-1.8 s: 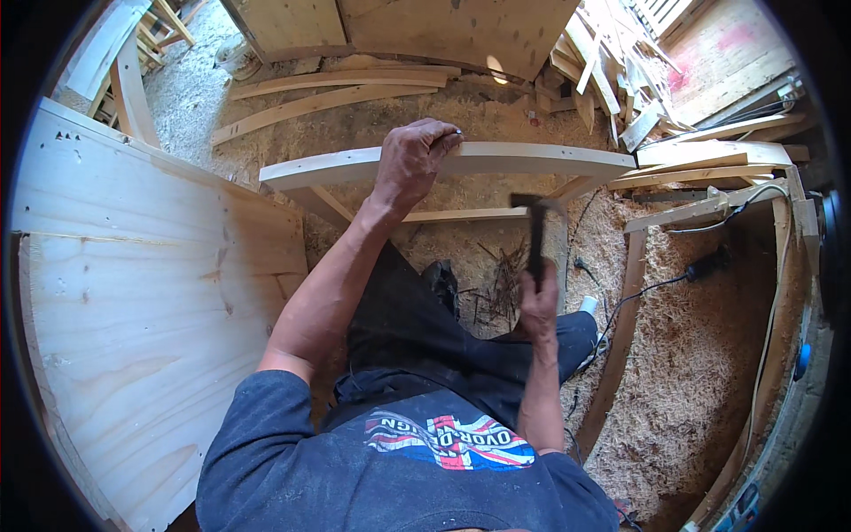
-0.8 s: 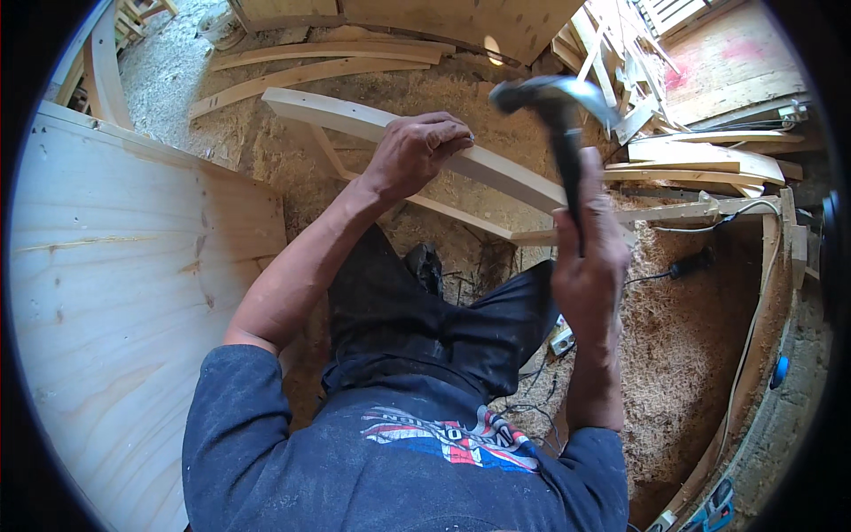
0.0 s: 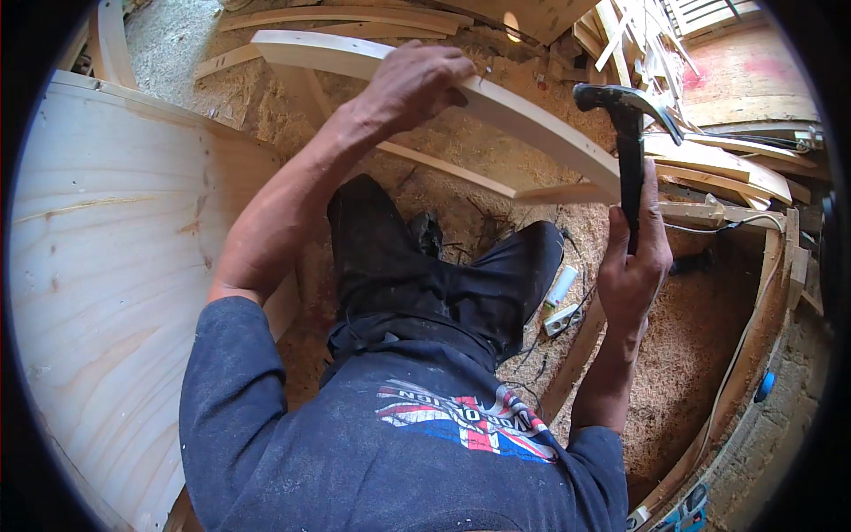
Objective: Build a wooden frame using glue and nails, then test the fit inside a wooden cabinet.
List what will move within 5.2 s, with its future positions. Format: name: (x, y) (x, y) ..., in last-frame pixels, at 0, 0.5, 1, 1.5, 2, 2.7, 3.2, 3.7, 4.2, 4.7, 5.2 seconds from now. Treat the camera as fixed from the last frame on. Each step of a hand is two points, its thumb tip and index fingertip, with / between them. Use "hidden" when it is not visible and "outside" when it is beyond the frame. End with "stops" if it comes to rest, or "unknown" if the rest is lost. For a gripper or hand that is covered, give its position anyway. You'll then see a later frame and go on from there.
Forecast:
claw hammer: (630, 180) (592, 130) (515, 99) (554, 95) (558, 115) (568, 88) (549, 75) (514, 100) (483, 258) (461, 259) (461, 259)
curved wooden frame: (479, 101) (460, 91) (457, 91) (452, 93) (458, 85) (460, 87) (453, 87) (463, 87) (468, 94) (498, 88) (490, 88)
left hand: (461, 102)/(467, 77) (459, 74)/(459, 58) (452, 71)/(452, 64) (454, 71)/(454, 64) (437, 78)/(440, 63) (438, 87)/(442, 70) (438, 89)/(441, 75) (446, 82)/(449, 67) (386, 77)/(382, 59) (451, 85)/(440, 62) (411, 85)/(406, 65)
right hand: (619, 205)/(646, 160) (590, 174)/(613, 119) (532, 141)/(539, 82) (556, 143)/(579, 87) (569, 156)/(593, 102) (578, 134)/(576, 109) (557, 127)/(570, 83) (551, 133)/(558, 92) (474, 250)/(484, 239) (427, 242)/(429, 242) (410, 240)/(410, 242)

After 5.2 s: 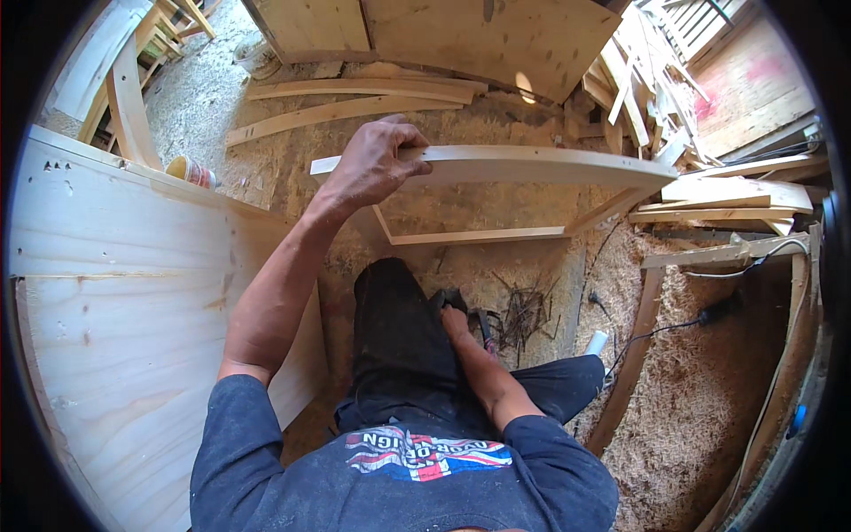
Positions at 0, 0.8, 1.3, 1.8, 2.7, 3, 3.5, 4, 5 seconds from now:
claw hammer: (487, 335) (487, 335) (487, 335) (487, 335) (487, 335) (487, 335) (487, 335) (487, 335) (505, 314)
curved wooden frame: (499, 165) (496, 180) (503, 148) (498, 158) (468, 162) (473, 140) (488, 166) (490, 174) (498, 174)
left hand: (422, 169)/(417, 148) (419, 184)/(417, 160) (419, 147)/(419, 124) (417, 158)/(420, 132) (339, 159)/(345, 145) (340, 135)/(350, 117) (414, 156)/(416, 131) (413, 161)/(409, 142) (413, 161)/(406, 134)
right hand: (439, 312)/(439, 314) (450, 303)/(450, 305) (449, 307)/(448, 306) (448, 306)/(448, 306) (451, 308)/(450, 311) (454, 303)/(456, 304) (470, 171)/(460, 164) (427, 150)/(421, 143) (492, 317)/(498, 311)

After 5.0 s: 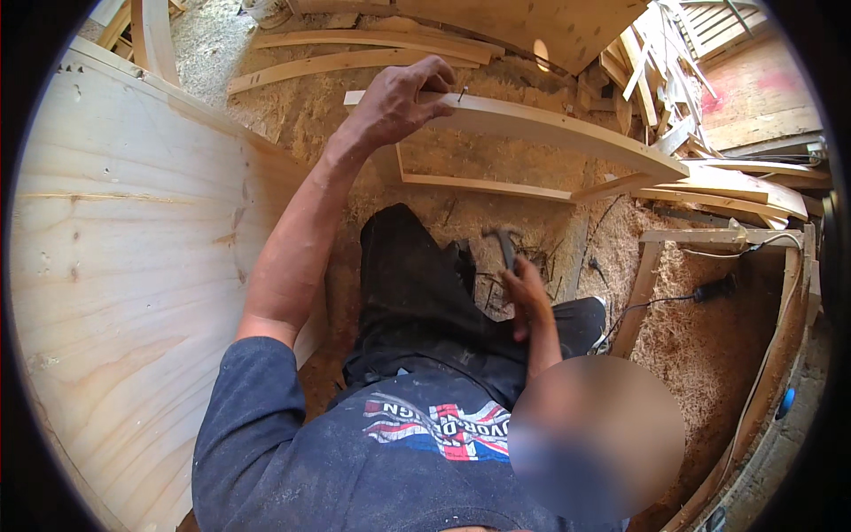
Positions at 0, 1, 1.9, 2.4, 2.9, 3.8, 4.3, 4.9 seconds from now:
claw hammer: (512, 270) (519, 106) (664, 121) (728, 165) (511, 116) (583, 138) (572, 119) (568, 118)
curved wooden frame: (529, 124) (515, 114) (515, 127) (516, 133) (513, 129) (515, 126) (509, 124) (505, 126)
small nail: (461, 94) (455, 90) (451, 109) (451, 109) (451, 109) hidden hidden hidden
left hand: (445, 104)/(441, 77) (448, 88)/(448, 82) (439, 114)/(450, 89) (443, 122)/(447, 89) (447, 114)/(441, 79) (480, 257)/(478, 254) (446, 273)/(446, 273) (456, 273)/(454, 268)
right hand: (498, 272)/(503, 267) (533, 137)/(539, 81) (648, 163)/(643, 144) (616, 168)/(614, 147) (569, 168)/(574, 125) (552, 128)/(570, 113) (545, 132)/(565, 127) (555, 135)/(570, 130)

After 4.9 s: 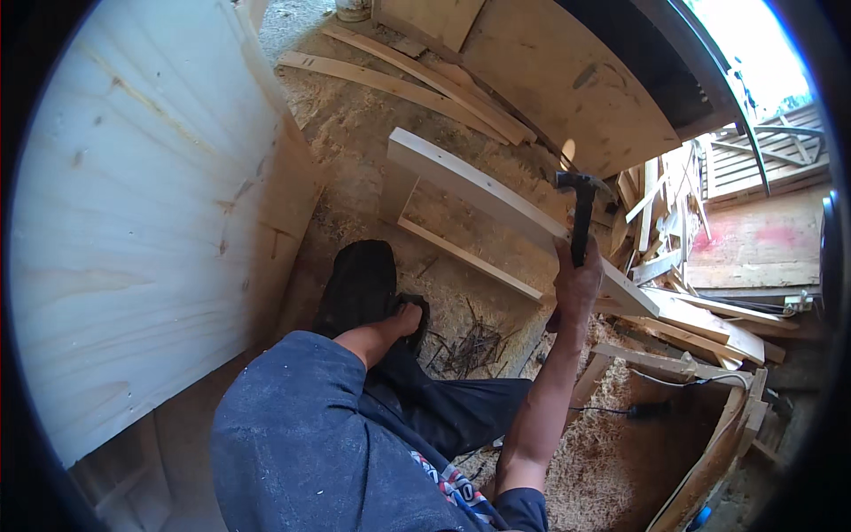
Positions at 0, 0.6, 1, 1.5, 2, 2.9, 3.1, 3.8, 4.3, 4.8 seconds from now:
claw hammer: (581, 233) (584, 234) (585, 233) (546, 169) (455, 154) (525, 192) (514, 185) (654, 170) (468, 181) (561, 157)
curved wooden frame: (521, 217) (529, 216) (526, 212) (518, 211) (499, 209) (512, 219) (507, 215) (505, 216) (495, 221) (510, 214)
small nail: hidden hidden (416, 123) (417, 128) (415, 133) (412, 142) stops
left hand: (415, 326)/(415, 321) (405, 176)/(409, 168) (418, 128)/(423, 126) (420, 133)/(424, 127) (418, 139)/(423, 131) (418, 155)/(425, 140) (420, 156)/(425, 143) stops
right hand: (561, 241)/(575, 241) (564, 234)/(578, 231) (566, 234)/(578, 232) (545, 194)/(565, 150) (499, 172)/(513, 118) (523, 219)/(536, 180) (516, 211)/(527, 169) (557, 183)/(573, 145) (494, 198)/(499, 155) (535, 182)/(557, 144)

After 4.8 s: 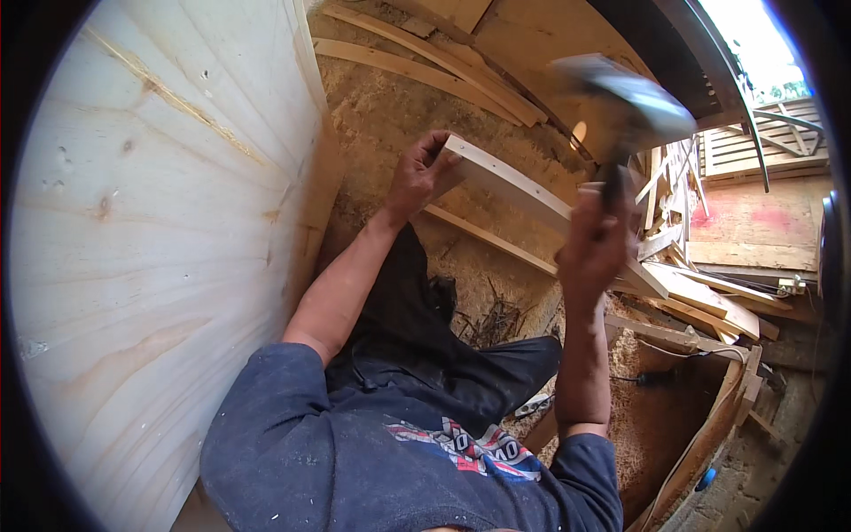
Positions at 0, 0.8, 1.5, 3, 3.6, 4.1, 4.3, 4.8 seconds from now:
claw hammer: (612, 176) (494, 338) hidden (491, 316) (562, 229) (563, 227) (569, 225) (555, 173)
curved wooden frame: (545, 210) (567, 213) (553, 216) (565, 228) (555, 210) (548, 204) (551, 206) (538, 192)
left hand: (456, 159)/(458, 145) (458, 146)/(467, 123) (431, 142)/(437, 124) (432, 151)/(438, 147) (434, 146)/(440, 140) (433, 143)/(430, 140) (436, 143)/(434, 139) (434, 131)/(431, 128)
right hand: (588, 196)/(608, 162) (487, 333)/(495, 338) (429, 258)/(436, 263) (488, 328)/(495, 321) (556, 245)/(579, 214) (558, 248)/(578, 215) (567, 247)/(586, 214) (548, 200)/(567, 159)

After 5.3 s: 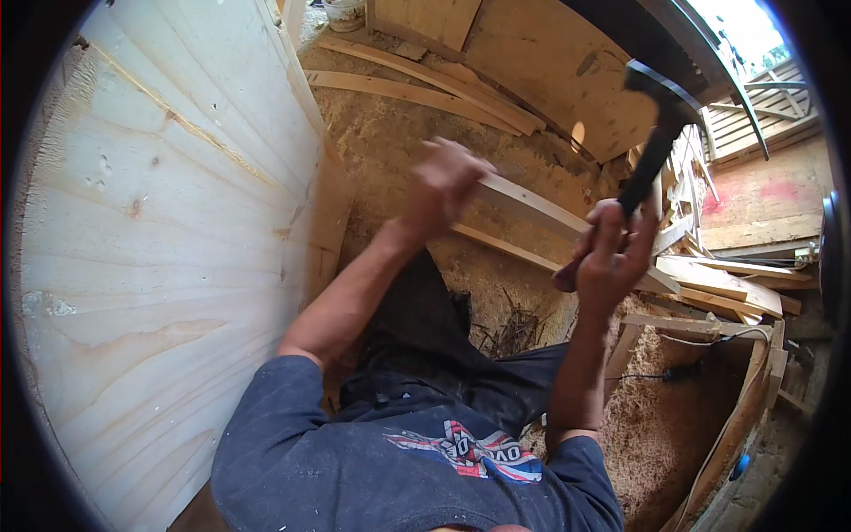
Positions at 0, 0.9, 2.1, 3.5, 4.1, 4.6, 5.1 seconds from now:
claw hammer: (640, 180) (749, 311) (687, 305) (686, 354) (760, 399) (694, 342) (687, 365)
curved wooden frame: (545, 215) (563, 212) (579, 220) (581, 228) (583, 226) stops
long nail used as a punch: (466, 157) (509, 177) (585, 210) (638, 254) (635, 253) (651, 266) (664, 277)
left hand: (473, 166)/(475, 162) (500, 178)/(499, 175) (574, 207)/(571, 204) (629, 250)/(629, 247) (622, 248)/(622, 245) (630, 248)/(630, 245) (658, 274)/(656, 270)
right hand: (617, 206)/(645, 178) (735, 310)/(736, 284) (671, 320)/(690, 301) (672, 364)/(684, 352) (760, 389)/(751, 374) (679, 351)/(691, 338) (675, 375)/(687, 363)

